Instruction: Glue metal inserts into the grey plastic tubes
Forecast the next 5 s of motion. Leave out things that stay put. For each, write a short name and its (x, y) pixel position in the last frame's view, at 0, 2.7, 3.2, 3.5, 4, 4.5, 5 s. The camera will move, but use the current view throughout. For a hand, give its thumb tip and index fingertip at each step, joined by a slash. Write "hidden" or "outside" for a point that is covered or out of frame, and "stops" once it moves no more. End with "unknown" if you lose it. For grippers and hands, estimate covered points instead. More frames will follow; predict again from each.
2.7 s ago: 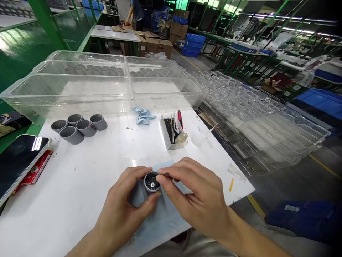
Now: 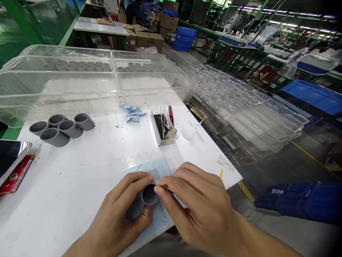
grey plastic tube with red mark: (55, 137) (117, 195) (152, 201) (167, 208) stops
thin metal applicator rod: (159, 188) hidden hidden hidden (187, 129) stops
white glue bottle: (189, 131) (189, 131) (204, 176) (214, 193) (204, 199) (202, 196) (201, 192)
left hand: (143, 199)/(154, 179) (109, 193)/(99, 172) (145, 203)/(137, 185) (154, 216)/(149, 196) (152, 217)/(150, 199) stops
right hand: (164, 193)/(158, 193) (196, 140)/(194, 124) (198, 179)/(195, 163) (218, 189)/(200, 189) (210, 198)/(190, 200) (208, 194)/(189, 200) (204, 189)/(186, 192)

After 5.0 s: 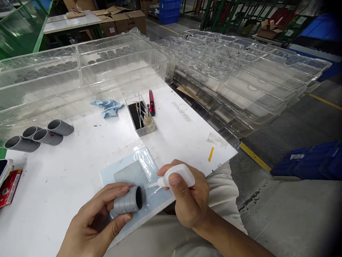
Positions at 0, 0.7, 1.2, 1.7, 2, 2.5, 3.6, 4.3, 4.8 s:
grey plastic tube with red mark: (128, 201) (121, 199) (124, 201) (124, 202) (123, 202) (123, 205) (122, 201) stops
white glue bottle: (177, 177) (187, 182) (175, 182) (174, 181) (175, 182) (186, 177) (174, 178) (176, 182) (178, 179)
left hand: (128, 209)/(127, 190) (121, 207)/(118, 195) (122, 212)/(114, 220) (125, 211)/(115, 221) (124, 211)/(115, 223) (127, 210)/(125, 190) (123, 210)/(119, 204) (125, 209)/(122, 187) (123, 208)/(120, 200)
right hand: (170, 174)/(157, 180) (188, 182)/(167, 180) (168, 182)/(155, 179) (169, 181)/(156, 180) (170, 182)/(157, 182) (193, 171)/(167, 180) (170, 177)/(156, 178) (174, 177)/(158, 185) (174, 177)/(159, 179)

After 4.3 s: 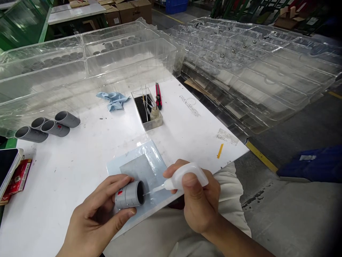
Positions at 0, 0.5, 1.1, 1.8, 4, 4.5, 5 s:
white glue bottle: (186, 177) (189, 174) (183, 172) (179, 178) (181, 110) stops
left hand: (132, 201)/(128, 180) (129, 200)/(127, 192) (128, 202)/(122, 201) (128, 200)/(122, 201) unknown
right hand: (186, 172)/(167, 179) (185, 172)/(167, 173) (179, 167)/(164, 175) (173, 176)/(160, 185) (220, 53)/(223, 49) (203, 152)/(194, 145) (199, 150)/(192, 146)

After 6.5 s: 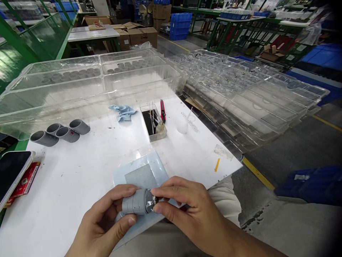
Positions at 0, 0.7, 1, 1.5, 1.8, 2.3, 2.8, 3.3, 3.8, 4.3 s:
grey plastic tube with red mark: (136, 203) (132, 193) (128, 187) (136, 195) (136, 186) (137, 189) (138, 189) (138, 193) (138, 201) (139, 202)
thin metal applicator rod: hidden hidden hidden (163, 121) (160, 120) (154, 166) (143, 181) (173, 126) (162, 117) (149, 191)
round metal insert: (151, 201) (145, 190) (142, 183) (141, 190) (139, 187) (139, 188) (140, 188) (141, 189) (144, 195) hidden
left hand: (133, 212)/(132, 193) (132, 200)/(128, 184) (129, 192)/(125, 173) (142, 198)/(141, 179) (141, 191)/(139, 173) (143, 194)/(139, 173) (142, 195)/(138, 174) (144, 197)/(142, 179) (143, 202)/(145, 186) (143, 202)/(149, 187)
right hand: (157, 206)/(148, 190) (150, 190)/(145, 184) (159, 185)/(137, 178) (165, 126)/(168, 116) (161, 119)/(165, 128) (160, 164)/(153, 160) (146, 182)/(140, 177) (179, 131)/(174, 130) (165, 117)/(164, 120) (156, 190)/(147, 190)

